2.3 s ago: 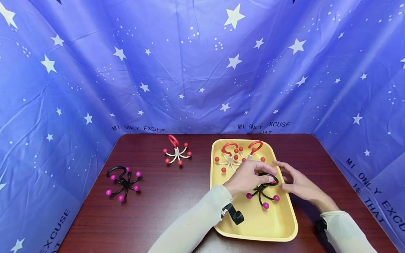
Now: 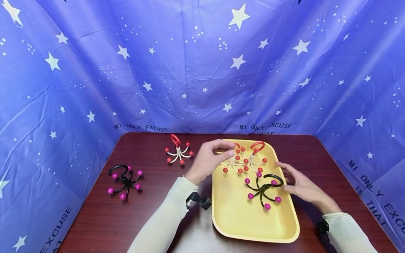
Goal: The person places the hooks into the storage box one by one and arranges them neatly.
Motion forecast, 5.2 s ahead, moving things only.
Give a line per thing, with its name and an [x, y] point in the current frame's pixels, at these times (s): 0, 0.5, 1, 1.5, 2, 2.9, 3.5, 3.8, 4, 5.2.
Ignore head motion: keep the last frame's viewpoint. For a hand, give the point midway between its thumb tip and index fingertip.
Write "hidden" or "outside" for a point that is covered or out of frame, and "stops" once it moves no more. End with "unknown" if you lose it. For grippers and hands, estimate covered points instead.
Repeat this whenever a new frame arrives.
left hand: [238, 150] [221, 145] [197, 139] [175, 136] [169, 135] [174, 138] [177, 139] [177, 140] [177, 140] [178, 137]

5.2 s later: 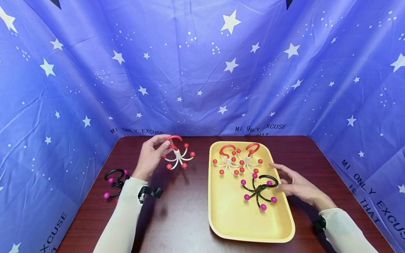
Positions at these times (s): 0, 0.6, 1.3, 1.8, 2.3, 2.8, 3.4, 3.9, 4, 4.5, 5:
red and white hook: [178, 154] [186, 156] [200, 163] [211, 170] [222, 176] [230, 183] [230, 188] stops
left hand: [174, 139] [181, 140] [197, 148] [209, 154] [222, 161] [232, 168] [235, 175] [235, 178] [235, 178] [235, 178] [233, 172]

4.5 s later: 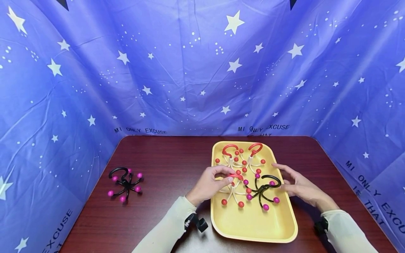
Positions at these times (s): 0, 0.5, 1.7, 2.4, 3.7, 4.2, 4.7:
left hand: [238, 177] [235, 171] [205, 154] [174, 149] [121, 151] [118, 162] [119, 168]

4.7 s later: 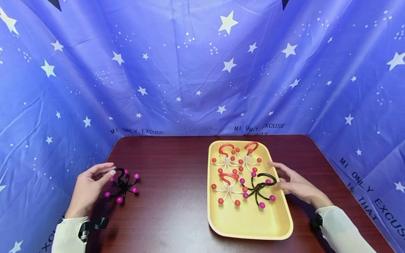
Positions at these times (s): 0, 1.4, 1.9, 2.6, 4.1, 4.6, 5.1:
black hook with magenta balls: [123, 186] [131, 182] [135, 178] [148, 178] [212, 197] [228, 202] [244, 206]
left hand: [115, 169] [123, 165] [128, 160] [145, 159] [221, 180] [241, 185] [258, 191]

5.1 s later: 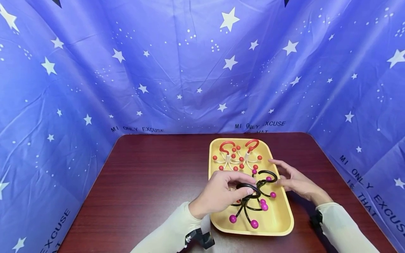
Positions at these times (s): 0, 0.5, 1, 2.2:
black hook with magenta balls: [246, 202] [255, 209] [257, 207] [260, 212]
left hand: [259, 188] [270, 196] [272, 194] [277, 203]

